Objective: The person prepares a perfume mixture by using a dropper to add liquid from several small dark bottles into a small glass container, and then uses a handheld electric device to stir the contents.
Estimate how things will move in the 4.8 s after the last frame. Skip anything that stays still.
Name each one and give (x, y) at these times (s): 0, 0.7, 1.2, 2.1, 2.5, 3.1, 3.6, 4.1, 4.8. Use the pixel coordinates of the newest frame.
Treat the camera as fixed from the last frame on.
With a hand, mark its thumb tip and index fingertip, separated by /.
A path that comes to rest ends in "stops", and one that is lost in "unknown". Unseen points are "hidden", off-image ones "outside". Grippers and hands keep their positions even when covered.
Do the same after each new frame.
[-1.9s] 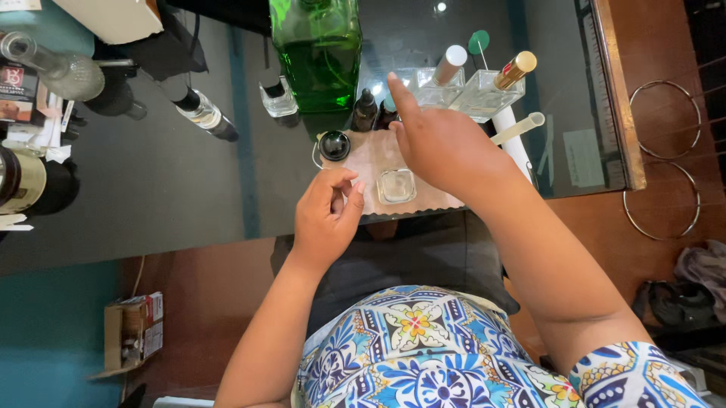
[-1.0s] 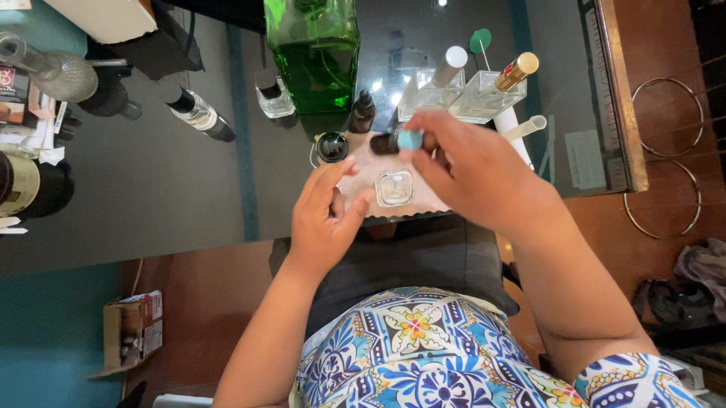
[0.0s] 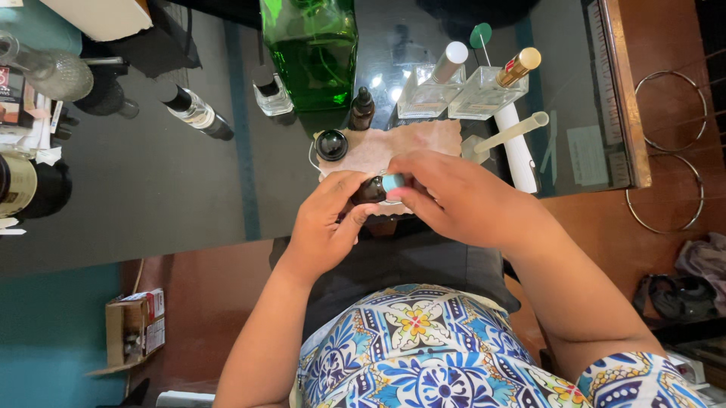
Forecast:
small dark glass bottle: (371, 189) (375, 191) (372, 187) (359, 180) (360, 180) (361, 180) (361, 180) (361, 180) hidden
light blue bottle cap: (392, 182) (399, 180) (404, 173) (426, 149) hidden hidden hidden hidden hidden
amber bottle with black and gold label: (361, 114) (361, 114) (361, 114) (361, 114) (361, 114) (357, 117) (340, 161) (344, 172) (349, 178)
glass dropper with black cap: (363, 95) (363, 95) (363, 95) (363, 95) (363, 95) (363, 103) (367, 137) (377, 150) (382, 159)
left hand: (374, 205)/(373, 176) (378, 203)/(376, 175) (373, 202)/(370, 173) (358, 197)/(356, 171) (362, 197)/(354, 171) (360, 199)/(348, 161) (344, 190)/(323, 147) (350, 194)/(338, 156) (350, 197)/(348, 167)
right hand: (400, 189)/(390, 171) (408, 194)/(394, 160) (409, 177)/(394, 157) (431, 157)/(436, 143) (383, 134)/(384, 88) (368, 121)/(375, 103) (364, 156)/(368, 128) (372, 168)/(373, 144) (386, 180)/(372, 135)

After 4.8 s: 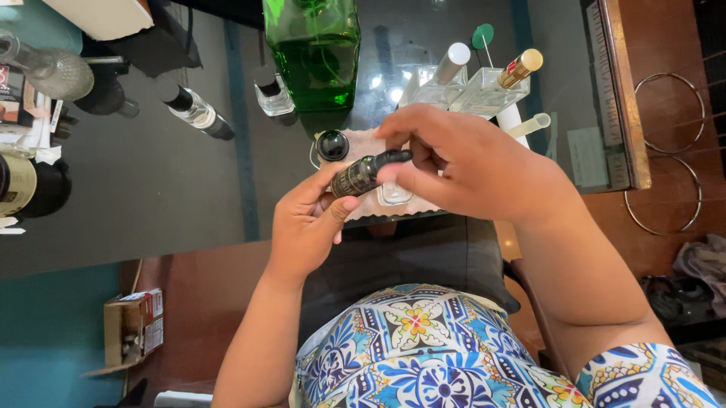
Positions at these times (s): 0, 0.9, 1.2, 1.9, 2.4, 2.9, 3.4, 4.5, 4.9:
glass dropper with black cap: (389, 160) (390, 156) (393, 157) (394, 158) (430, 144) (420, 153) (400, 174) (454, 161) (469, 179)
left hand: (354, 198)/(352, 167) (352, 198)/(345, 164) (353, 198)/(346, 163) (354, 198)/(347, 165) (356, 200)/(344, 166) (353, 200)/(339, 169) (357, 208)/(345, 173) (351, 202)/(337, 172) (345, 199)/(331, 173)
right hand: (392, 180)/(378, 136) (400, 168)/(391, 142) (407, 174)/(389, 137) (398, 180)/(392, 143) (441, 150)/(429, 138) (445, 163)/(429, 136) (420, 181)/(427, 171) (470, 170)/(475, 154) (485, 188)/(487, 177)

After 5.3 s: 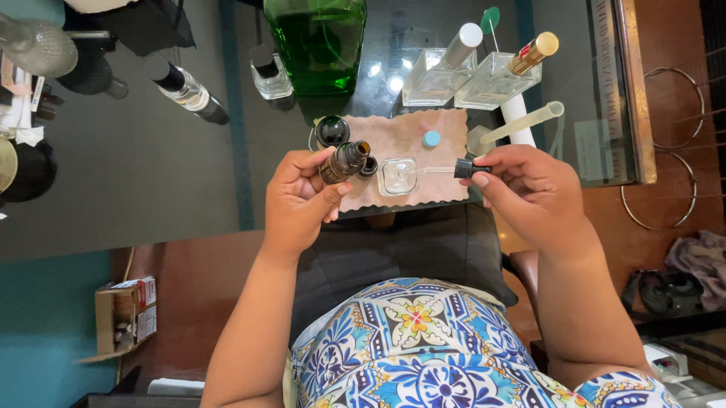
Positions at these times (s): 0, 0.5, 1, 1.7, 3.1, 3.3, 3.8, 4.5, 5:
glass dropper with black cap: (464, 169) (458, 170) (459, 170) (459, 171) (458, 173) (458, 174) (458, 174) (456, 174) (487, 159)
right hand: (475, 177)/(477, 164) (472, 177)/(472, 166) (473, 175)/(474, 164) (473, 178)/(474, 167) (474, 177)/(476, 167) (473, 177)/(475, 168) (473, 178)/(475, 169) (470, 180)/(472, 171) (501, 168)/(513, 153)

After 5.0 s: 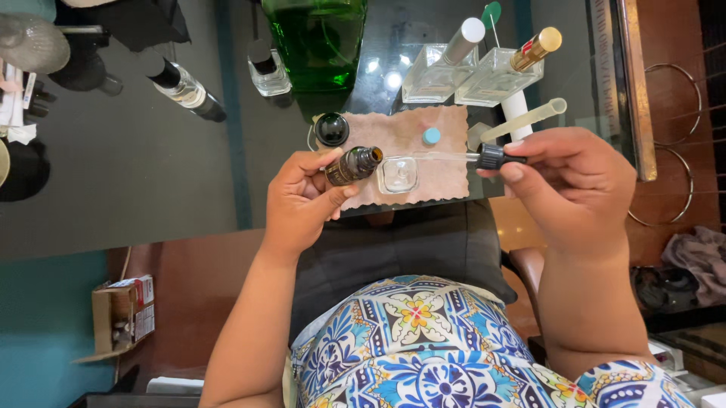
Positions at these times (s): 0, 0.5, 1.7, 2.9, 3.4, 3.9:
amber bottle with black and gold label: (353, 165) (355, 170) (330, 155) (327, 169) (401, 174) (376, 105)
glass dropper with black cap: (490, 156) (438, 153) (399, 148) (367, 161) stops
left hand: (352, 189)/(338, 159) (353, 194)/(339, 160) (336, 180)/(315, 155) (336, 192)/(316, 159) (383, 211)/(361, 168) (367, 190)/(344, 141)
right hand: (504, 166)/(516, 151) (459, 161)/(465, 146) (416, 155)/(413, 142) (384, 181)/(365, 138) (402, 197)/(404, 153) (386, 123)/(382, 90)

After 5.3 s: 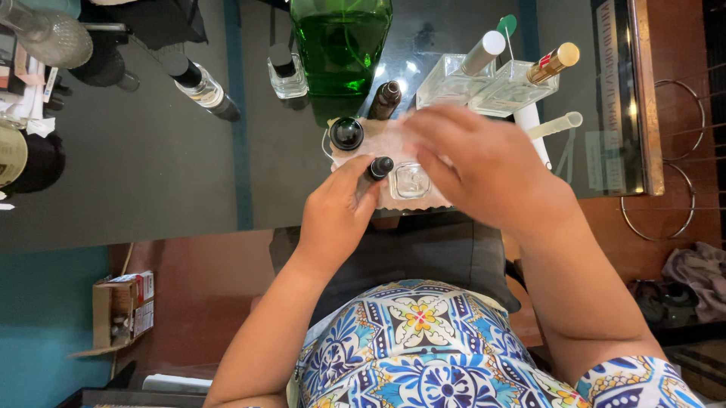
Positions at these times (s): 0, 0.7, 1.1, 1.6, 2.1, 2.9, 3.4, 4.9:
glass dropper with black cap: (385, 165) (391, 165) (405, 162) (428, 163) (468, 164) (480, 171) stops
right hand: (415, 146)/(407, 117) (405, 168)/(398, 145) (419, 170)/(418, 155) (447, 169)/(444, 153) (487, 169)/(484, 155) (498, 175)/(497, 163) stops

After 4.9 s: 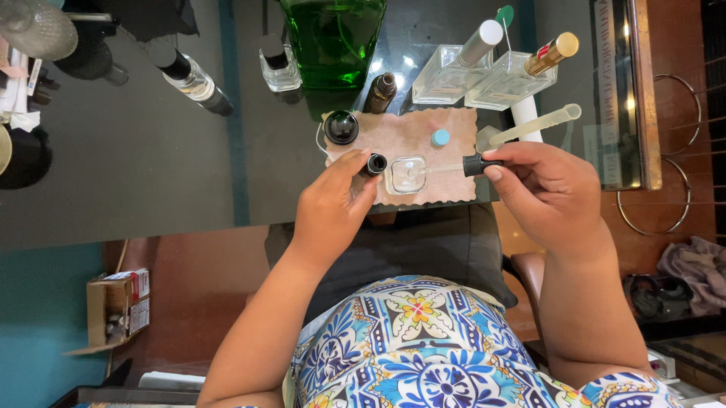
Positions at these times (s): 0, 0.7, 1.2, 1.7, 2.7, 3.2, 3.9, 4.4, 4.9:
glass dropper with black cap: (473, 165) (472, 165) (472, 165) (472, 166) (418, 161) (382, 163) (431, 101) (410, 64) (390, 79)
right hand: (493, 169)/(493, 157) (493, 168)/(492, 158) (492, 168)/(491, 158) (492, 168)/(491, 158) (439, 164)/(436, 152) (410, 167)/(399, 162) (452, 108)/(446, 93) (431, 68)/(422, 49) (410, 78)/(409, 71)

